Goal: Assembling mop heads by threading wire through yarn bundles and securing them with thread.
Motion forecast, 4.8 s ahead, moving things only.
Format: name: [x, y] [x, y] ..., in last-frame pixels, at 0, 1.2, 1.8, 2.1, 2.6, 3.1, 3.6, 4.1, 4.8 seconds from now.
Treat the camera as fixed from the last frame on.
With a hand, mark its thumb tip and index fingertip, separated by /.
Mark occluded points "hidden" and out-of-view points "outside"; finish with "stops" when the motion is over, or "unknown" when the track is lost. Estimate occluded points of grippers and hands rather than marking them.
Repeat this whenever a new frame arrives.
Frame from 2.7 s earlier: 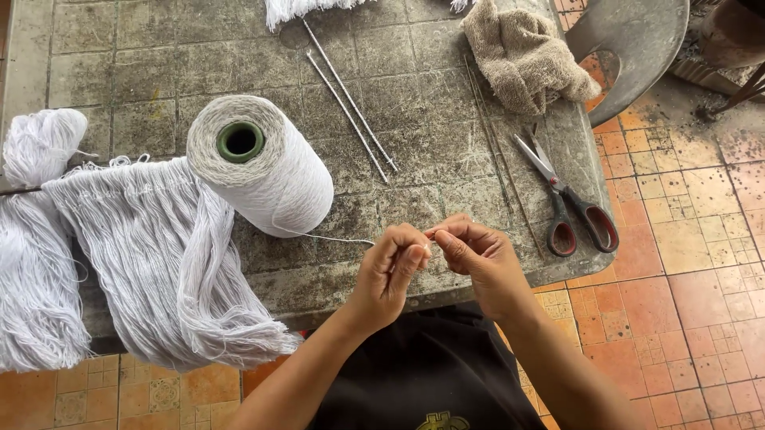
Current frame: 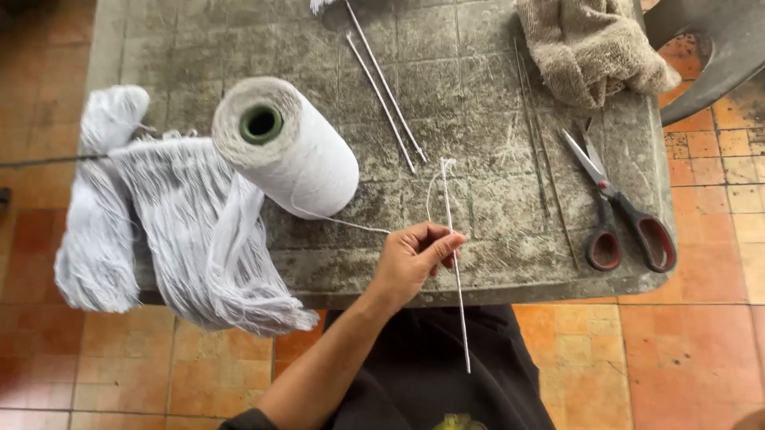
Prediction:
red and black scissors: [614, 205] [614, 205] [614, 205] [614, 205] [537, 194] [486, 221] [484, 340] [542, 274] [538, 256]
white thread-wrapped stick: [457, 265] [500, 234] [555, 286] [717, 321] [714, 262] outside [636, 163] [577, 208] [562, 209]
white thread strand: [365, 227] [420, 179] [444, 218] [497, 208] [509, 240] [494, 222] [438, 275] [426, 269] [425, 266]
left hand: [457, 238]/[458, 239] [511, 235]/[504, 220] [557, 301]/[553, 289] [599, 262]/[631, 254] [545, 238]/[543, 230] [445, 274]/[467, 222] [509, 365]/[511, 349] [546, 325]/[573, 285] [541, 311]/[562, 266]

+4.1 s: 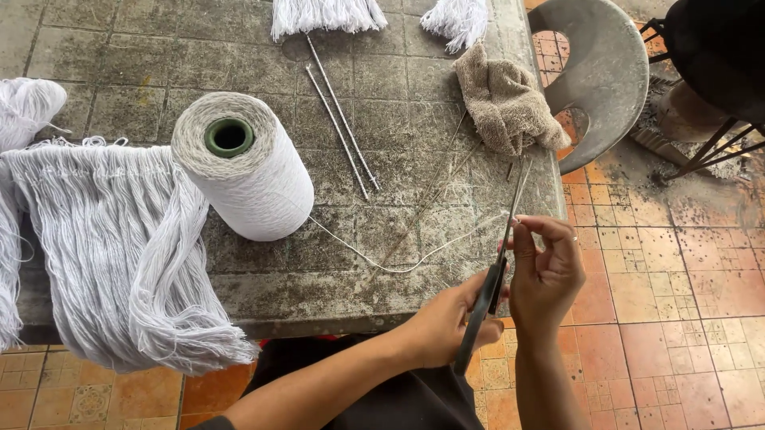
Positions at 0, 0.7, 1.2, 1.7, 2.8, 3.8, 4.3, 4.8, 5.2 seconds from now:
red and black scissors: [493, 281] [489, 265] [452, 277] [512, 219] stops
white thread-wrapped stick: [519, 225] [507, 227] [521, 298] [498, 267] [336, 123] stops
white thread strand: [406, 269] [404, 267] [394, 259] [394, 259] [365, 246] [358, 244] [333, 255] [243, 281] [241, 277]
left hand: [495, 327]/[514, 292] [490, 317]/[504, 278] [471, 294]/[458, 275] [469, 314]/[479, 314] [441, 232]/[434, 232] [308, 260]/[302, 267] [289, 273]/[292, 261] [407, 277]/[412, 243] [371, 255]/[374, 251]
right hand: [518, 228]/[522, 225] [513, 227]/[512, 227] [532, 221]/[528, 217] [557, 187]/[554, 191] [411, 297]/[417, 270] [425, 245]/[419, 262] [416, 248]/[420, 264] [389, 262]/[401, 278] [414, 211]/[410, 207]

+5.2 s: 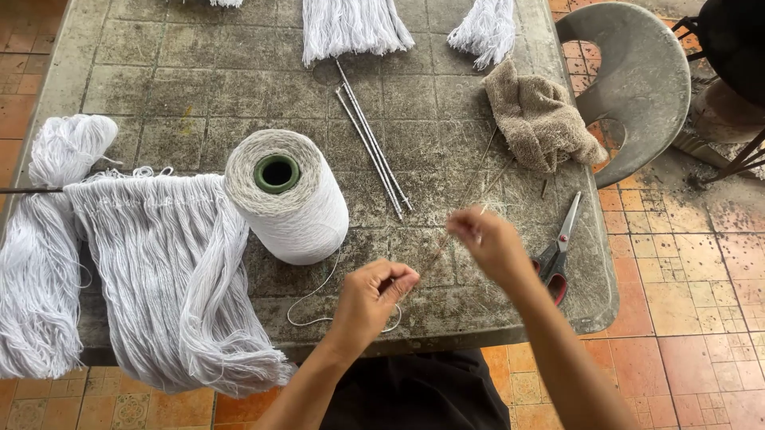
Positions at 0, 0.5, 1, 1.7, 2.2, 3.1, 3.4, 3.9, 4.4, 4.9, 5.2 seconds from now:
thin brown stick: [484, 193] [452, 213] [496, 208] [507, 249] [555, 304] [597, 324] [586, 311] [579, 303] [579, 297] [579, 306] [582, 307]
white thread strand: [305, 322] [287, 332] [283, 334] [306, 330] [319, 332] [309, 324] [390, 308] [318, 331] [321, 325] [317, 329] [319, 332]
left hand: [415, 286]/[417, 281] [384, 274]/[394, 255] [378, 280]/[389, 260] [422, 273]/[433, 257] [458, 284]/[458, 286] [438, 246]/[436, 254] [400, 257]/[405, 238] [421, 298]/[423, 294] [439, 304]/[440, 301] [438, 309]/[436, 306] [437, 309]/[435, 306]
right hand: [452, 237]/[447, 232] [439, 216]/[448, 212] [471, 215]/[467, 214] [523, 234]/[516, 225] [467, 288]/[463, 279] [513, 289]/[518, 264] [497, 295]/[483, 261] [452, 305]/[441, 285] [452, 310]/[446, 281] [448, 313]/[448, 305] [451, 312]/[440, 297]

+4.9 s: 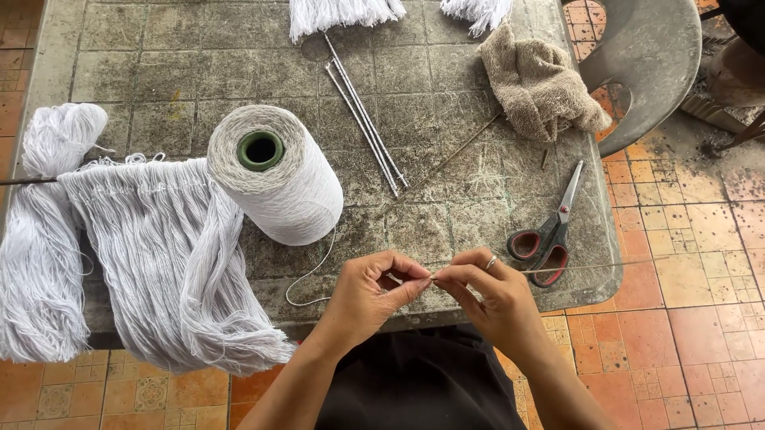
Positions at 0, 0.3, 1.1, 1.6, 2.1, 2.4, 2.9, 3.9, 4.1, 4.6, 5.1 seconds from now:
thin brown stick: [562, 269] [563, 267] [569, 285] [567, 283] [565, 277] [568, 274] [572, 277] [570, 276] [581, 271] [576, 261] [573, 259]
white thread strand: [292, 301] [292, 302] [291, 302] [289, 299] [294, 297] [299, 293] [304, 292] [307, 289] [310, 290] [319, 281] [332, 264]
left hand: [429, 282]/[427, 279] [428, 282]/[426, 279] [432, 286]/[436, 261] [432, 282]/[432, 293] [420, 268]/[417, 278] [431, 286]/[423, 297] [429, 268]/[425, 277] [428, 259]/[430, 277] [440, 283]/[438, 292] [443, 299]/[436, 308] [445, 275]/[439, 285]
right hand: [440, 286]/[439, 278] [442, 285]/[430, 270] [454, 290]/[443, 279] [457, 281]/[438, 271] [454, 285]/[435, 279] [451, 280]/[432, 277] stops

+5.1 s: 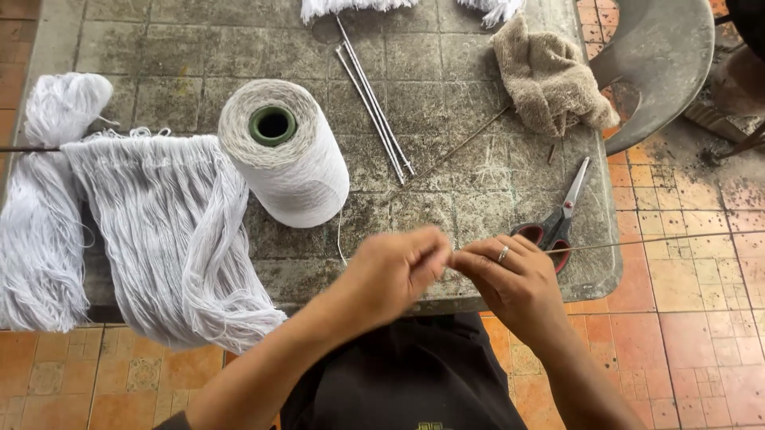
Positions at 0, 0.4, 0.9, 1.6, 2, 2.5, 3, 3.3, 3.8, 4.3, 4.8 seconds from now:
thin brown stick: [581, 247] [579, 241] [575, 243] [569, 237] [574, 235] [592, 244] [567, 240] [566, 251] [544, 293] [469, 263] [498, 257]
white thread strand: [339, 245] [355, 226] [350, 218] [352, 213] [351, 219] [354, 221] [352, 234] [354, 235] stops
left hand: [452, 260]/[445, 270] [446, 253]/[439, 265] [429, 232]/[427, 248] [436, 233]/[441, 251] [439, 242]/[446, 246] [437, 233]/[442, 247] [438, 250]/[440, 266] [455, 248]/[450, 262] [452, 277]/[472, 276] [452, 274]/[452, 287] [452, 267]/[457, 284]
right hand: [461, 260]/[451, 262] [458, 257]/[450, 259] [456, 253]/[451, 257] [458, 253]/[449, 255] [460, 254]/[450, 258] [471, 254]/[466, 258] [459, 263]/[452, 257] [461, 261]/[452, 248] [429, 279]/[450, 266] [430, 298]/[432, 265] [482, 258]/[471, 248]

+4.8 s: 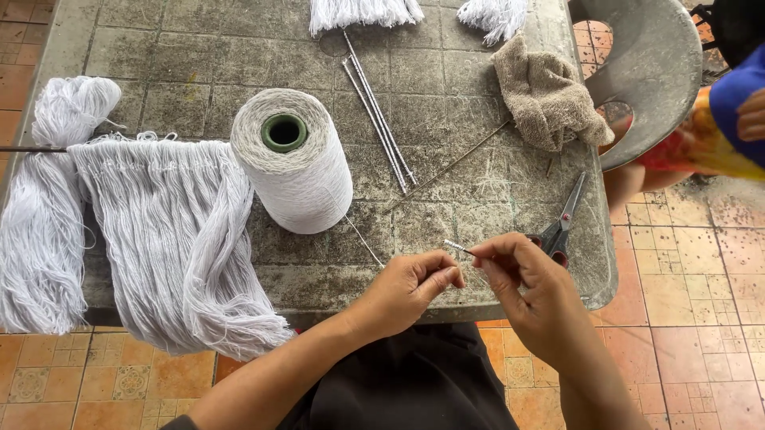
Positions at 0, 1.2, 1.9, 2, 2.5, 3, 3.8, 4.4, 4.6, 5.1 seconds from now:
thin brown stick: [502, 265] [566, 257] [574, 256] [577, 263] [585, 260] [584, 259] [575, 261] [575, 251] [563, 254] [561, 254]
white thread strand: [366, 242] [364, 227] [354, 235] [350, 224] [361, 223] [375, 227] [353, 222] [359, 257] [353, 218] [361, 212]
left hand: [457, 275]/[461, 291] [442, 253]/[448, 263] [454, 273]/[440, 287] [448, 240]/[441, 255] [454, 252]/[441, 269] [443, 284]/[438, 291] [450, 236]/[443, 252] [457, 296]/[445, 309] [444, 244]/[439, 260] [431, 237]/[440, 252]
right hand: [487, 266]/[475, 256] [472, 263]/[463, 265] [467, 268]/[465, 263] [467, 275]/[465, 268] [476, 269]/[468, 269] [478, 271]/[473, 267] [476, 273]/[476, 271] [469, 262]/[467, 258] [460, 273]/[458, 267] [460, 262]/[458, 265]

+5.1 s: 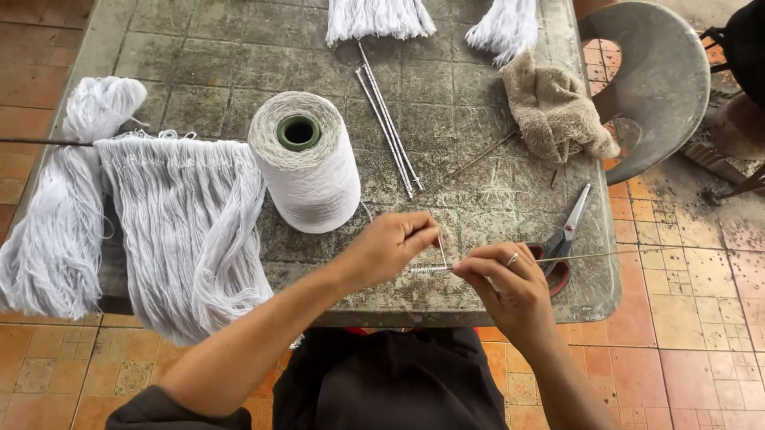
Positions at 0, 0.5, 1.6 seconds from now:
white thread strand: [367, 213] [374, 234] [346, 247]
left hand: [433, 238]/[441, 254] [446, 254]/[448, 271] [463, 307]/[455, 313]

